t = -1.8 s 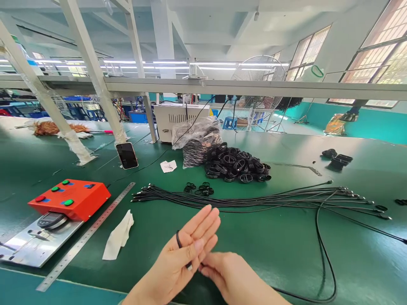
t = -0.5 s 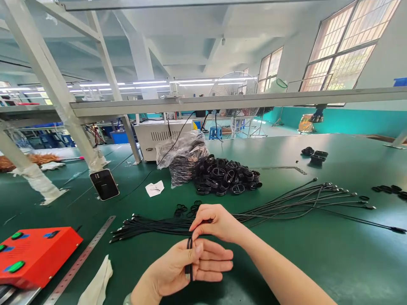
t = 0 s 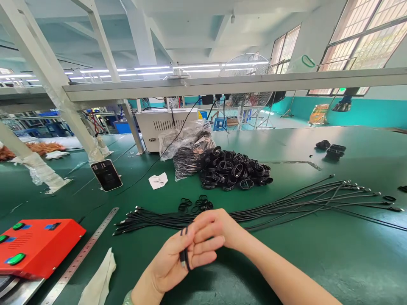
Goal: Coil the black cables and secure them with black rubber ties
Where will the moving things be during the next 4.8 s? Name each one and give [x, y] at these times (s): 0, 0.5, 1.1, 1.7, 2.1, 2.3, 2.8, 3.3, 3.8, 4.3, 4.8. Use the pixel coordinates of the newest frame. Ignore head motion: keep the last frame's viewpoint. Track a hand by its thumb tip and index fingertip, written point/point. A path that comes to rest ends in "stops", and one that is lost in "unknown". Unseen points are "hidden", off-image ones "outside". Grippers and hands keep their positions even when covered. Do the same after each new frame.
black cable: [185, 254] [181, 255] [181, 238] [196, 247] [196, 251] [199, 255] [184, 254] [177, 238] [192, 252] [170, 236] [170, 227]
left hand: [195, 226]/[210, 216] [191, 230]/[208, 215] [185, 221]/[188, 197] [210, 257]/[224, 238] [217, 260]/[232, 249] [224, 267]/[237, 254] [196, 226]/[212, 224] [185, 227]/[181, 192] [202, 227]/[214, 225] [168, 206]/[183, 194] [176, 218]/[174, 194]
right hand: [198, 224]/[193, 230] [201, 238]/[199, 239] [212, 281]/[215, 284] [208, 231]/[207, 236] [204, 235]/[203, 241] [204, 242]/[204, 251] [196, 224]/[193, 235] [198, 259]/[200, 266] [205, 247]/[208, 251] [207, 223]/[199, 220] [236, 257]/[228, 266]

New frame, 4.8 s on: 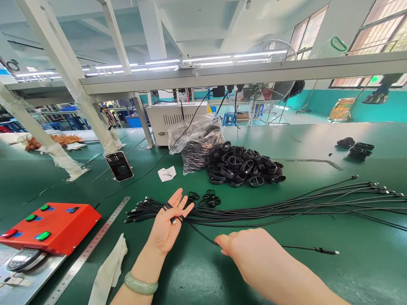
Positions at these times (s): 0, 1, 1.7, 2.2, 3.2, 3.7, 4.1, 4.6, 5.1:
black cable: [177, 218] [164, 213] [190, 236] [189, 236] [194, 232] [203, 236] [218, 247] [220, 244] [223, 239]
left hand: [183, 209]/[182, 186] [159, 193]/[168, 179] [196, 210]/[213, 231] [194, 209]/[214, 213] [210, 224]/[220, 222] [227, 250]/[237, 241] [241, 276]/[252, 269] [221, 230]/[229, 246] [213, 220]/[224, 208]
right hand: [242, 251]/[234, 260] [219, 221]/[221, 226] [209, 216]/[208, 226] [195, 233]/[195, 246] [204, 242]/[204, 253] [218, 251]/[218, 241] [224, 267]/[228, 255] [223, 241]/[227, 246] [225, 232]/[221, 243]

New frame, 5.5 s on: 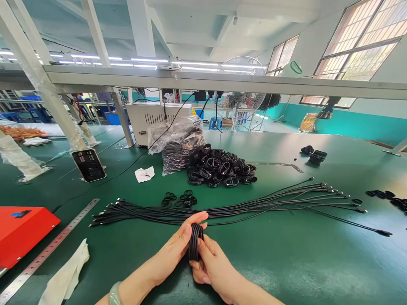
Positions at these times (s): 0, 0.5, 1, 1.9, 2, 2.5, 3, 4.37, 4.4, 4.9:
black cable: [196, 241] [188, 233] [190, 238] [195, 257] [193, 257] [193, 256] [193, 261] [157, 206] [157, 207] [154, 207]
black rubber tie: hidden hidden hidden hidden hidden hidden hidden [179, 200] [179, 200] [168, 202]
left hand: [189, 222]/[204, 215] [188, 221]/[193, 221] [197, 229]/[202, 233] [207, 286]/[208, 235] [204, 282]/[209, 252] [196, 267]/[202, 261] [203, 280]/[203, 268] [172, 201]/[173, 201] [172, 201]/[173, 201] [169, 200]/[168, 203]
right hand: [197, 234]/[192, 244] [195, 233]/[189, 235] [195, 240]/[195, 265] [204, 243]/[200, 244] [204, 245]/[198, 244] [201, 251]/[192, 246] [203, 252]/[194, 244] [182, 198]/[182, 200] [182, 199]/[181, 201] [169, 200]/[169, 204]

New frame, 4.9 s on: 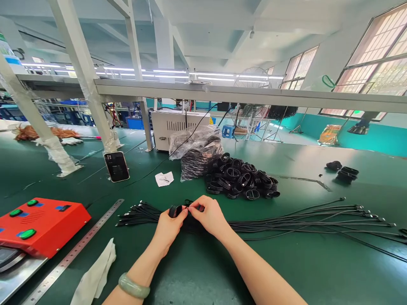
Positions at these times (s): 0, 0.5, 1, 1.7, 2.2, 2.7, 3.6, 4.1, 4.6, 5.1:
black cable: [176, 212] [176, 212] [188, 222] [185, 219] [193, 217] [190, 215] [192, 216] stops
black rubber tie: [189, 208] [189, 218] [191, 221] [187, 215] [194, 216] [190, 215] hidden hidden hidden hidden
left hand: [191, 206]/[189, 209] [191, 207]/[190, 209] [196, 230]/[195, 228] [183, 201]/[199, 203] [204, 227]/[200, 203] [201, 226]/[196, 205] [204, 226]/[200, 202] [201, 226]/[197, 195] [198, 229]/[200, 202] [199, 227]/[198, 199]
right hand: [190, 206]/[190, 210] [192, 220]/[190, 222] [185, 233]/[183, 219] [201, 206]/[199, 202] [198, 218]/[199, 222] [198, 225]/[196, 227] [190, 217]/[201, 220] [193, 207]/[202, 215] [194, 212]/[205, 216] [190, 211]/[202, 217]

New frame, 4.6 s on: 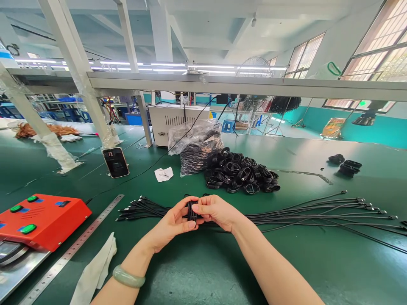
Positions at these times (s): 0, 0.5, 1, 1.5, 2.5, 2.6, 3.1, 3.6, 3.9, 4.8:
black cable: [192, 211] [192, 209] [191, 213] [188, 212] [186, 225] [186, 223] [191, 210] [188, 207] [190, 209] [192, 211]
black rubber tie: hidden hidden hidden [191, 211] [187, 222] [187, 220] [191, 208] stops
left hand: [196, 223]/[199, 196] [198, 221]/[197, 193] [194, 219]/[196, 196] [195, 222]/[194, 197] [183, 237]/[192, 207] [184, 235]/[194, 204] [187, 205]/[194, 194] [196, 214]/[192, 193] [198, 217]/[195, 193] [197, 221]/[197, 195]
right hand: [192, 206]/[204, 210] [188, 205]/[201, 212] [188, 206]/[201, 212] [195, 196]/[194, 206] [194, 204]/[189, 208] [195, 203]/[190, 210] [193, 198]/[196, 205] [194, 205]/[197, 211] [198, 209]/[199, 214] [190, 207]/[200, 213]

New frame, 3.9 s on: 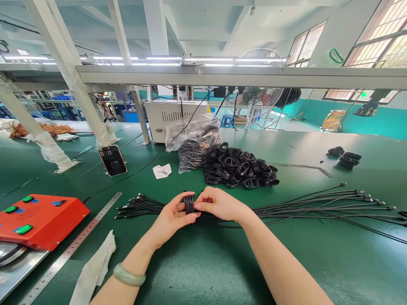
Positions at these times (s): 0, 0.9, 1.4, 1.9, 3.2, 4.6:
black cable: [189, 205] [191, 207] [188, 205] [189, 208] [193, 201] [187, 217]
black rubber tie: [190, 204] [189, 204] [189, 203] [190, 204] [193, 201] [188, 216]
left hand: [196, 213]/[193, 189] [196, 216]/[195, 191] [194, 211]/[193, 190] [193, 207]/[194, 195] [188, 198]/[185, 218] [186, 224]/[193, 201]
right hand: [197, 205]/[198, 210] [188, 204]/[199, 209] [191, 190]/[193, 204] [193, 192]/[189, 198] [199, 196]/[197, 194] [198, 206]/[201, 215]

